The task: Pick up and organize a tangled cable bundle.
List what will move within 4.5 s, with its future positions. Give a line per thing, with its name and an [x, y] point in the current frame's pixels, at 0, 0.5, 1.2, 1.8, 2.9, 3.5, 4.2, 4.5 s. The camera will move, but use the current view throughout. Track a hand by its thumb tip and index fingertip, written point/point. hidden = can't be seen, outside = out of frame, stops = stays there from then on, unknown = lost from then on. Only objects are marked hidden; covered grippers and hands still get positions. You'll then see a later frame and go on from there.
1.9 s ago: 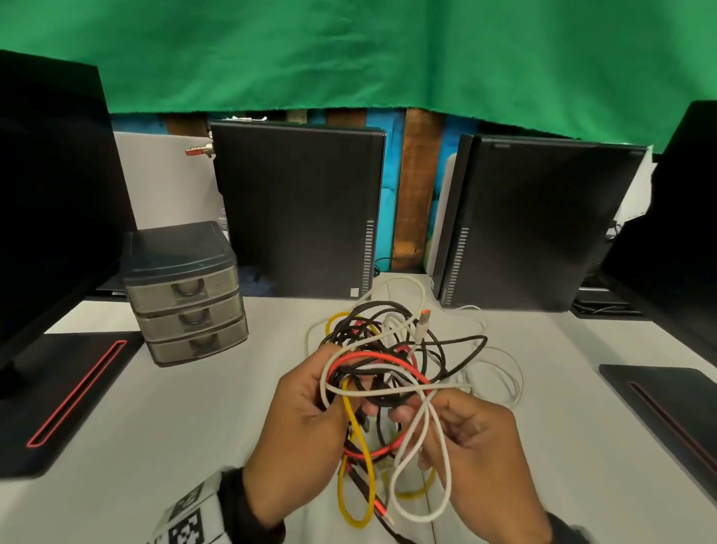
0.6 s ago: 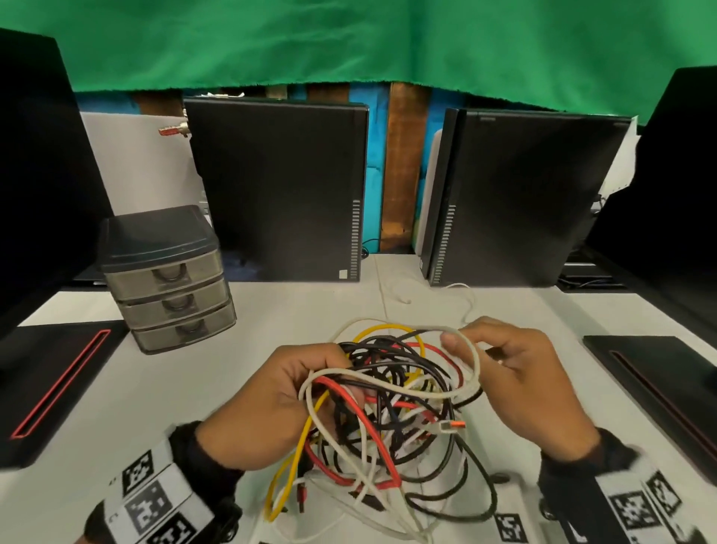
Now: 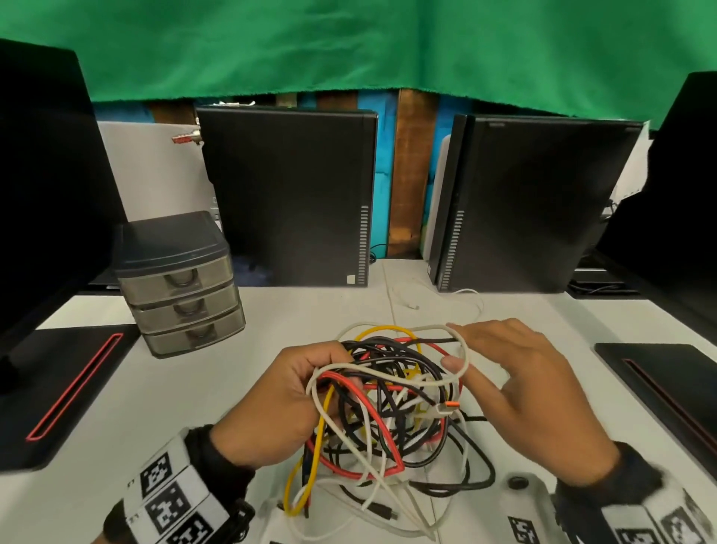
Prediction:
tangled bundle of multicolored cables: [383, 413] [354, 382] [301, 359] [303, 361] [371, 399] [374, 387] [380, 403] [374, 392]
left hand: [357, 394]/[362, 401] [323, 358]/[332, 360] [264, 322]/[283, 316] [266, 317]/[257, 336] [344, 384]/[359, 394] [354, 382]/[375, 383] [352, 396]/[377, 388] [367, 388]/[347, 301]
right hand: [450, 361]/[442, 332] [538, 315]/[522, 309] [449, 386]/[438, 345] [438, 421]/[421, 365] [392, 308]/[398, 324] [383, 312]/[381, 337] [379, 353]/[368, 331] [380, 321]/[379, 325]

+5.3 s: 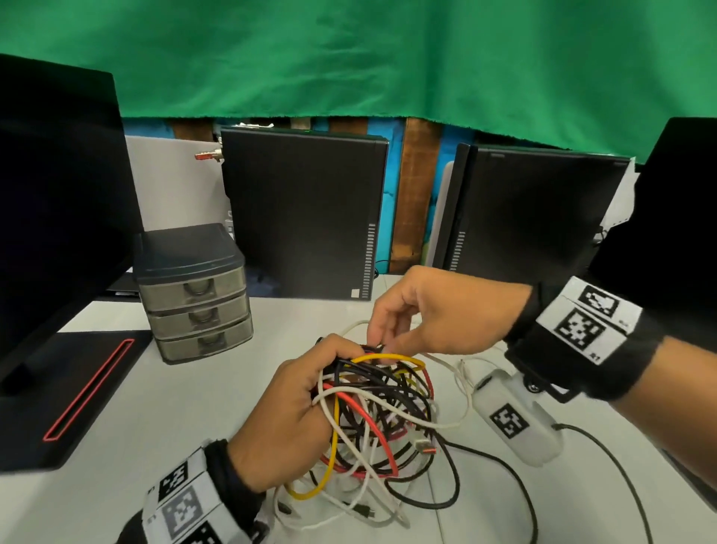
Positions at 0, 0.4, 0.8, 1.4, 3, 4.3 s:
tangled bundle of multicolored cables: [375, 417] [360, 384] [376, 403] [351, 388] [340, 388] [332, 415]
left hand: [370, 387]/[376, 369] [355, 364]/[358, 345] [365, 377]/[367, 361] [331, 349]/[338, 334] [324, 360]/[336, 335] [322, 366]/[335, 345]
right hand: [380, 353]/[368, 348] [377, 296]/[368, 275] [388, 315]/[374, 312] [377, 322]/[352, 308] [409, 239]/[415, 248] [372, 314]/[397, 304]

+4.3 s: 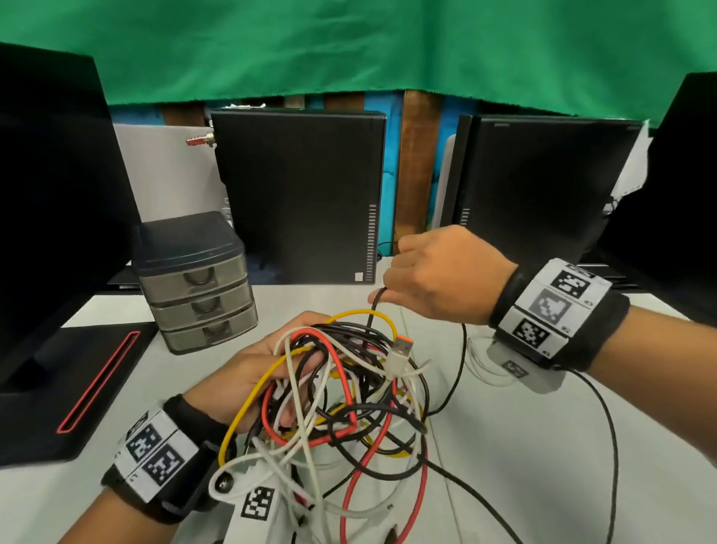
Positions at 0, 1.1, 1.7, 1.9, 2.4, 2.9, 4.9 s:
tangled bundle of multicolored cables: [338, 398] [284, 301] [299, 309] [308, 312] [288, 311] [299, 326] [249, 301]
left hand: [326, 350]/[338, 328] [244, 283]/[271, 283] [266, 284]/[272, 298] [269, 285]/[285, 282] [269, 303]/[285, 289] [278, 301]/[301, 295] unknown
right hand: [375, 296]/[400, 284] [382, 315]/[376, 324] [357, 311]/[364, 342] [372, 300]/[366, 305] [341, 279]/[323, 275] [338, 323]/[328, 333] [366, 283]/[366, 299]

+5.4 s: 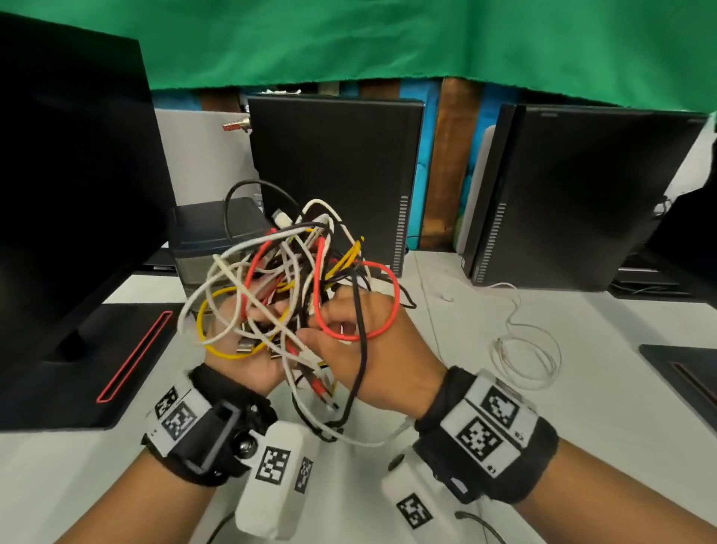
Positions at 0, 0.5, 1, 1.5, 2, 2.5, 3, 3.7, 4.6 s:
tangled bundle of multicolored cables: [289, 289] [260, 271] [272, 283] [255, 271] [323, 284] [332, 300] [352, 328] [311, 318] [317, 315]
right hand: [299, 328]/[306, 345] [349, 331]/[362, 343] [403, 329]/[421, 345] [425, 382]/[430, 382] [371, 418]/[367, 392] [416, 397]/[420, 405] [432, 273]/[424, 270] [336, 330]/[333, 299] [319, 334]/[316, 329]

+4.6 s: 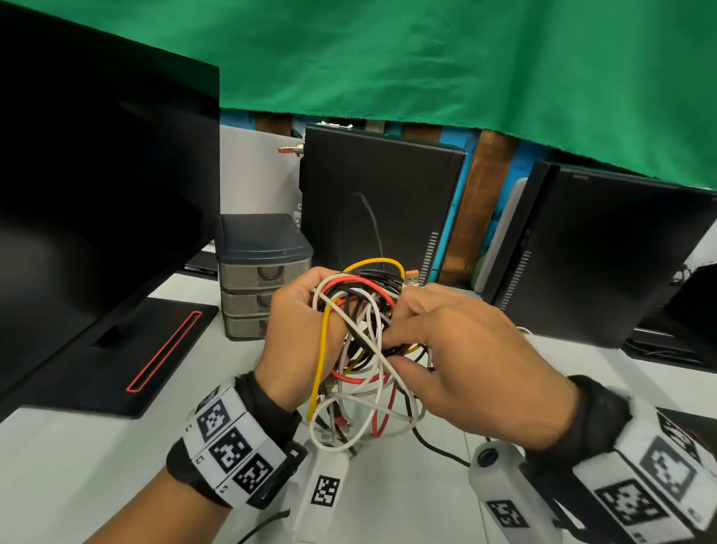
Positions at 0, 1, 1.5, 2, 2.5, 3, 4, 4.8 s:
tangled bundle of multicolored cables: [364, 337] [372, 341] [374, 341] [374, 353] [370, 350] [383, 344] [381, 374] [373, 349]
left hand: [360, 296]/[362, 286] [366, 304]/[363, 296] [363, 298]/[365, 290] [371, 311]/[373, 297] [372, 308]/[373, 293] [388, 313]/[387, 286] [385, 321]/[389, 311] [381, 298]/[375, 293]
right hand: [370, 355]/[364, 349] [402, 332]/[398, 342] [411, 322]/[402, 330] [385, 320]/[374, 310] [390, 327]/[385, 333] [407, 365]/[402, 374] [362, 299]/[387, 305] [374, 223]/[399, 255]

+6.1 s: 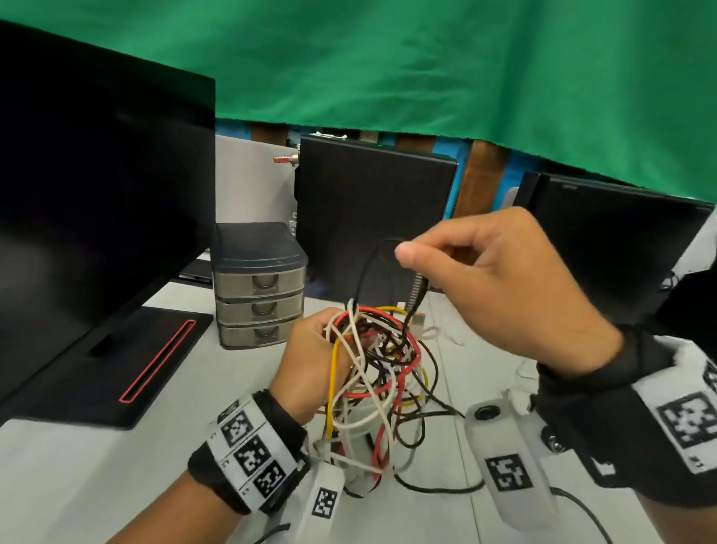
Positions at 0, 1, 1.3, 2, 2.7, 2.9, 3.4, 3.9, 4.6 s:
tangled bundle of multicolored cables: [373, 368] [332, 335] [330, 330] [333, 312] [346, 307] [347, 310] [344, 325] [344, 333] [347, 332]
left hand: [376, 329]/[374, 318] [325, 294]/[321, 282] [314, 285]/[319, 274] [304, 293]/[312, 295] [339, 269]/[343, 258] [343, 269]/[344, 262] [336, 286]/[338, 270] [339, 293]/[342, 279] [345, 302]/[347, 276]
right hand: [401, 239]/[403, 267] [489, 203]/[498, 231] [488, 248]/[473, 276] [364, 365]/[351, 371] [392, 312]/[377, 300] [388, 306]/[376, 297] [406, 329]/[392, 340] [351, 348]/[368, 354] [355, 353]/[350, 361]

